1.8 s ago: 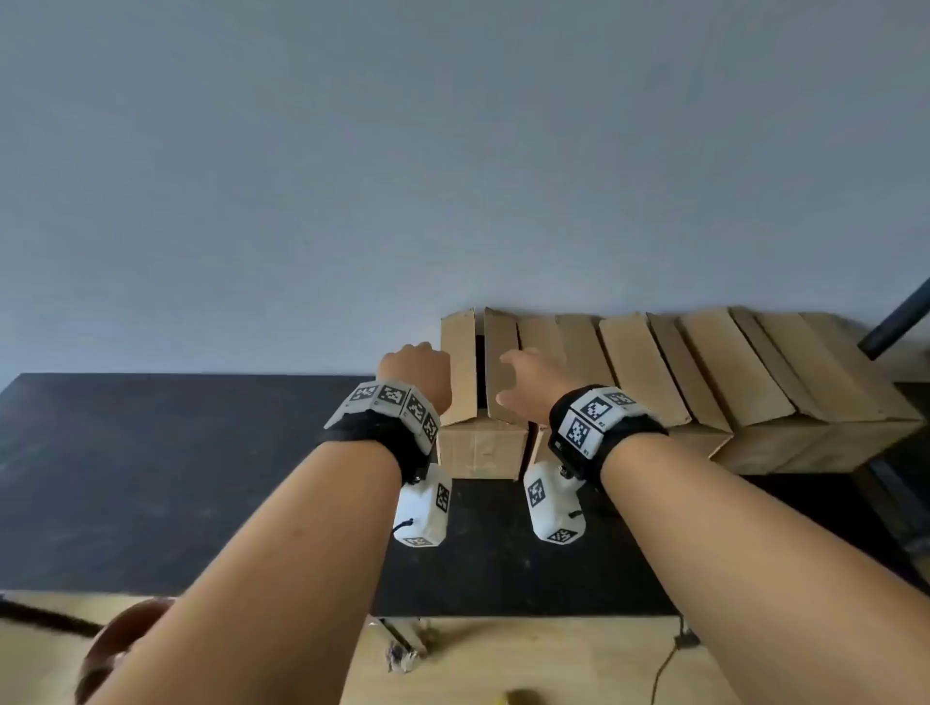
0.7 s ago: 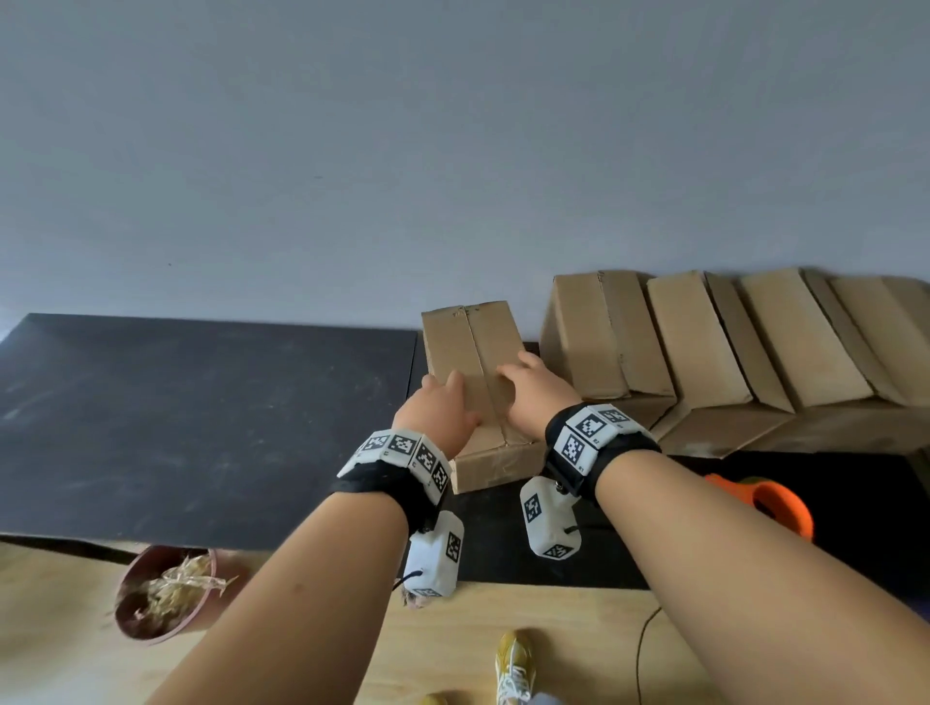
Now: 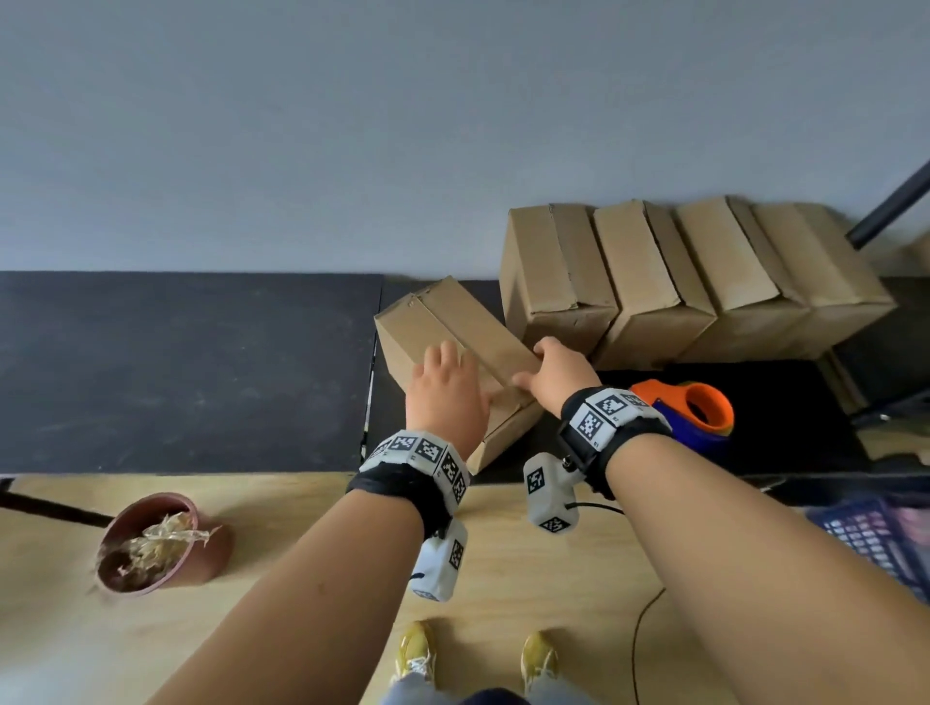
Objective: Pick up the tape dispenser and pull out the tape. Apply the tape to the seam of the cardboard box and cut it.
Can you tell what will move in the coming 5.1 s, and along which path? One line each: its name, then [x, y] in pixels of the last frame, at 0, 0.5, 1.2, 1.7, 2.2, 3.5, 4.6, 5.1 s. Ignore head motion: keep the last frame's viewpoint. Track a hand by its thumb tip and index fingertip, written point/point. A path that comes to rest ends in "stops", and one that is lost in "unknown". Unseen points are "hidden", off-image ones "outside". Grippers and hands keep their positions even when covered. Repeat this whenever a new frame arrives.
brown cardboard box: [456, 363] [484, 366] [499, 366] [499, 366] [502, 369] [485, 380] stops
orange and purple tape dispenser: [687, 413] [687, 413] [656, 414] [637, 409] [601, 337] [515, 337] [517, 331] [542, 333]
left hand: [488, 386]/[472, 356] [529, 394]/[521, 360] [553, 380]/[534, 359] [551, 377]/[536, 353] [521, 392]/[539, 362] [443, 298]/[451, 314] [450, 290]/[442, 293] [406, 262]/[414, 285]
right hand: [517, 375]/[538, 350] [630, 391]/[636, 373] [682, 438]/[682, 438] [655, 414]/[669, 426] [626, 326]/[662, 357] [491, 306]/[522, 339] [498, 302]/[522, 331] [518, 314]/[549, 328]

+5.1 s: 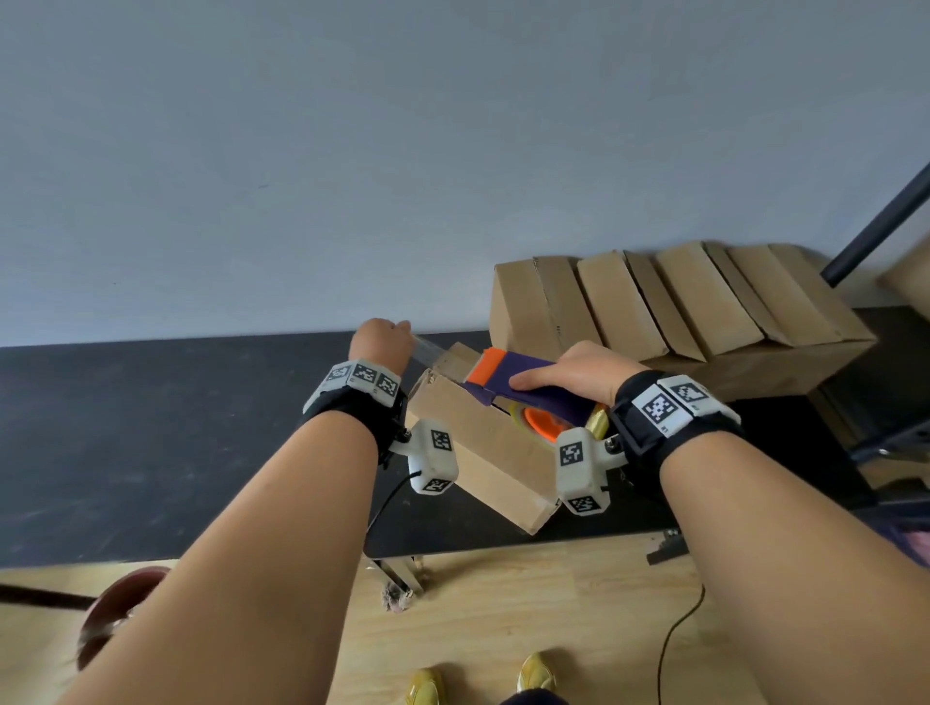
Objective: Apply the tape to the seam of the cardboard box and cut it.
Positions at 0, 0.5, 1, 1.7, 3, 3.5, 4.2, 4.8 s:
brown cardboard box: [487, 440] [487, 440] [487, 440] [487, 440] [487, 440] [466, 435] [490, 436] [505, 435]
orange and purple tape dispenser: [535, 390] [519, 393] [511, 393] [504, 392] [521, 417] [526, 420] [595, 472] [589, 476]
left hand: [396, 328]/[405, 349] [417, 344]/[415, 369] [414, 359]/[410, 377] [424, 364]/[435, 364] [421, 385]/[425, 353] [446, 398]/[455, 364] [459, 398]/[458, 366] [495, 425]/[494, 388]
right hand: [510, 379]/[542, 389] [495, 382]/[533, 386] [484, 382]/[526, 383] [480, 378]/[521, 384] [502, 400]/[524, 404] [505, 398]/[529, 424] [575, 456]/[592, 475] [573, 464]/[588, 475]

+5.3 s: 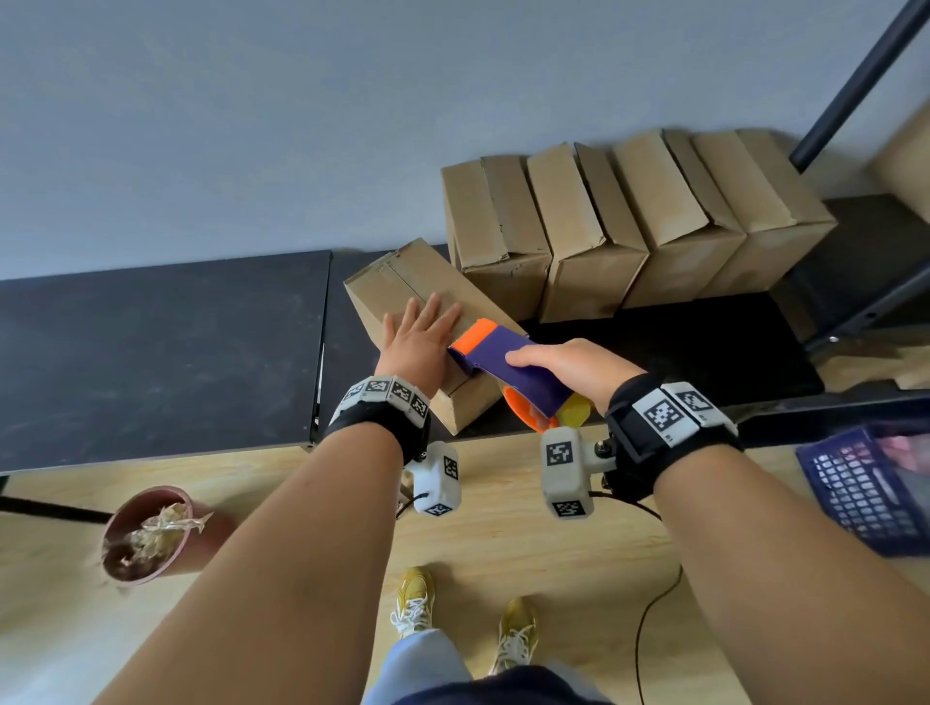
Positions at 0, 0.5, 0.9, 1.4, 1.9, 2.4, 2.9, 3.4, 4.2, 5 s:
brown cardboard box: [432, 329] [442, 326] [444, 324] [439, 323] [440, 325] [442, 324] [441, 324] [442, 324] [443, 321] [443, 313]
orange and purple tape dispenser: [517, 372] [541, 398] [541, 397] [539, 396] [540, 407] [541, 404] [546, 406] [561, 423] [556, 431] [544, 430]
left hand: [439, 338]/[456, 296] [447, 333]/[460, 301] [436, 328]/[436, 293] [467, 348]/[473, 316] [470, 349]/[477, 319] [468, 343]/[477, 312] [484, 348]/[490, 317] [488, 348]/[490, 318] [508, 353]/[493, 318] [506, 353]/[491, 318]
right hand: [500, 355]/[516, 379] [535, 381]/[540, 409] [541, 388]/[550, 413] [542, 381]/[551, 413] [540, 398]/[545, 427] [544, 388]/[555, 419] [545, 396]/[549, 424] [556, 412]/[563, 437] [550, 419]/[567, 446] [532, 405]/[546, 440]

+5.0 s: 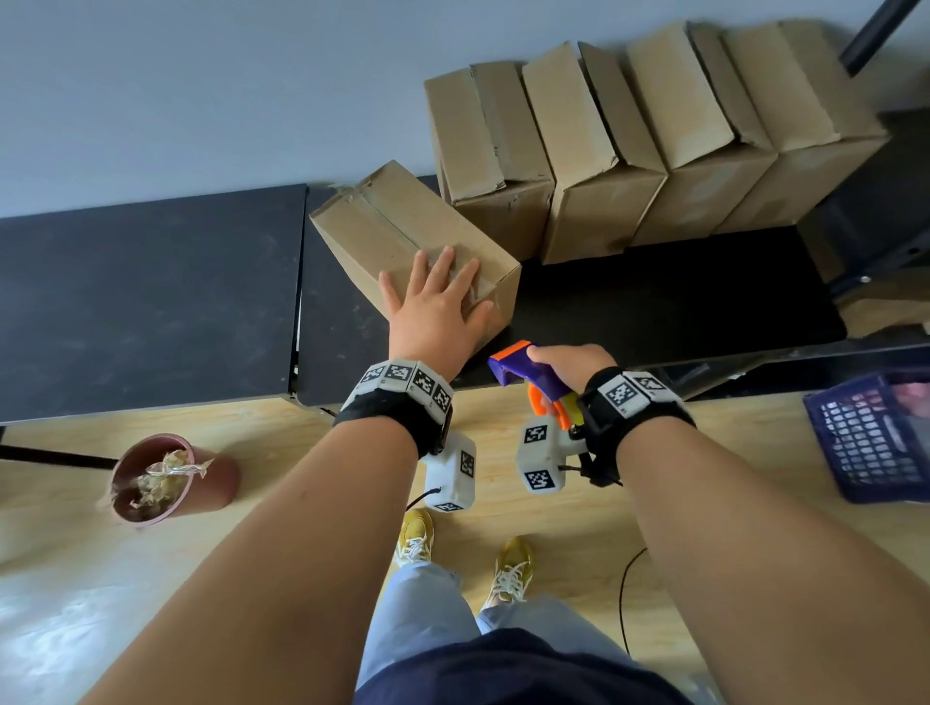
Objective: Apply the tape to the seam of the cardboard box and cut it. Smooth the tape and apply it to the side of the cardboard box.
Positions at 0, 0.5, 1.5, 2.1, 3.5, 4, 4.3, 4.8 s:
brown cardboard box: [416, 251] [417, 249] [418, 259] [385, 281] [353, 265] [360, 265] [368, 265] [374, 271]
orange and purple tape dispenser: [535, 381] [576, 316] [553, 302] [586, 312] stops
left hand: [490, 298]/[474, 258] [495, 290]/[477, 254] [430, 267]/[450, 235] [402, 277]/[407, 260] [296, 234]/[291, 226] [299, 214]/[306, 219] [326, 227]/[322, 236] [318, 225]/[316, 237]
right hand: [520, 355]/[535, 392] [574, 293]/[596, 331] [570, 304]/[571, 301] [467, 272]/[480, 294] [369, 255]/[376, 250] [373, 257]/[384, 247] [378, 284]/[364, 259] [454, 293]/[433, 268]

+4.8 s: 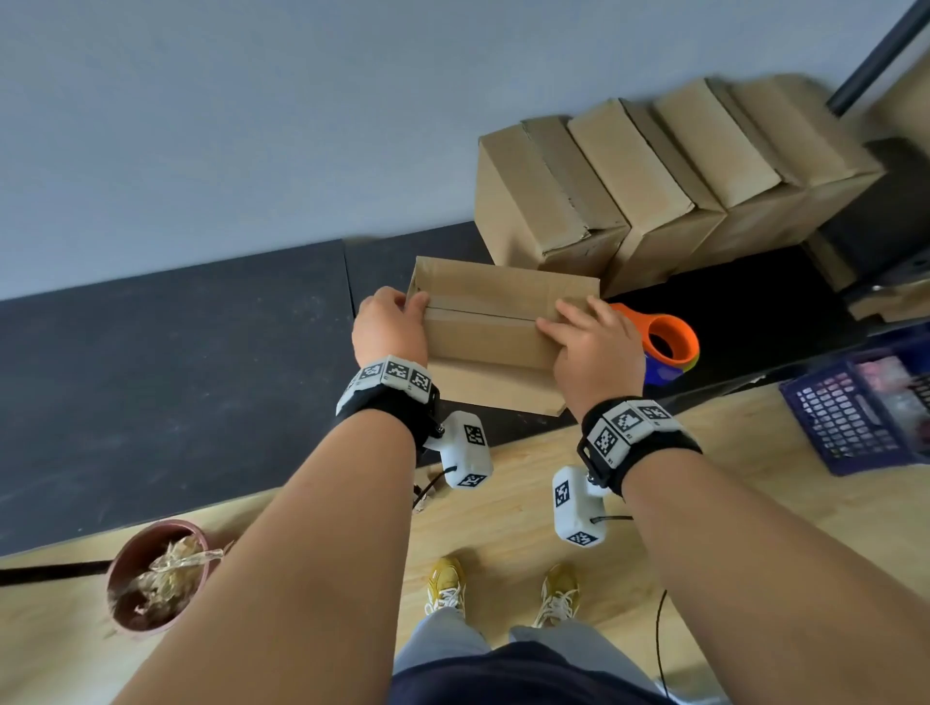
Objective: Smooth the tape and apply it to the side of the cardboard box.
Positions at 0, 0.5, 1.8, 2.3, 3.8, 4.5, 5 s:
brown cardboard box: [501, 331] [501, 338] [368, 334] [328, 333] stops
orange and purple tape dispenser: [661, 343] [661, 343] [661, 343] [647, 334] [567, 322] [535, 273] [544, 257]
left hand: [415, 288]/[405, 299] [493, 311]/[479, 275] [308, 331]/[270, 310] [521, 293]/[515, 265] [488, 286]/[510, 314] [508, 280]/[503, 285] [499, 246]/[505, 256]
right hand: [570, 343]/[540, 321] [582, 310]/[600, 313] [468, 306]/[462, 287] [630, 327]/[615, 321] [587, 287]/[591, 323] [545, 214]/[528, 269] [559, 205]/[559, 270]

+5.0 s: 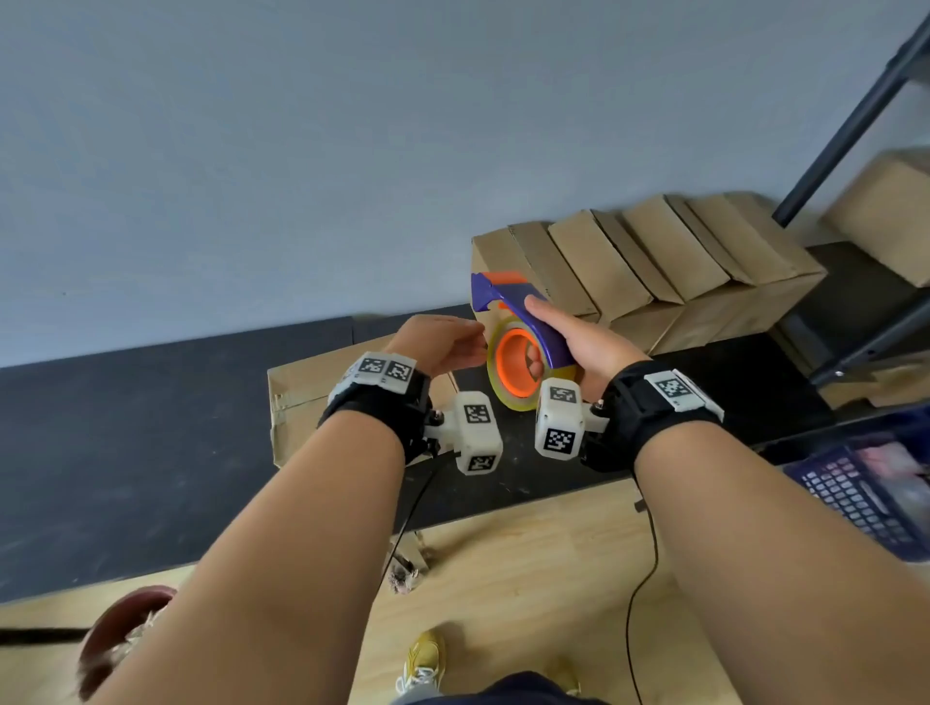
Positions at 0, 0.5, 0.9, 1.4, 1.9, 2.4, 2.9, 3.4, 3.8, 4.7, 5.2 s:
orange and purple tape dispenser: [520, 339] [520, 366] [518, 372] [511, 368] [516, 370] [515, 372] [510, 378] [521, 386] [504, 388] [472, 418] [471, 413]
left hand: [477, 329]/[484, 337] [459, 326]/[460, 340] [464, 326]/[466, 342] [469, 333]/[468, 360] [475, 373]/[485, 366] [473, 359]/[476, 369] [440, 324]/[444, 328] [450, 291]/[444, 300] [444, 300]/[437, 304] [424, 316]/[413, 324] [429, 323]/[429, 326]
right hand: [523, 299]/[526, 351] [515, 336]/[518, 364] [513, 343]/[521, 378] [510, 340]/[514, 367] [512, 339]/[517, 371] [512, 342]/[517, 375] [502, 353]/[508, 378] [511, 344]/[520, 397] [496, 363]/[503, 395] [474, 394]/[481, 435] [469, 387]/[480, 426]

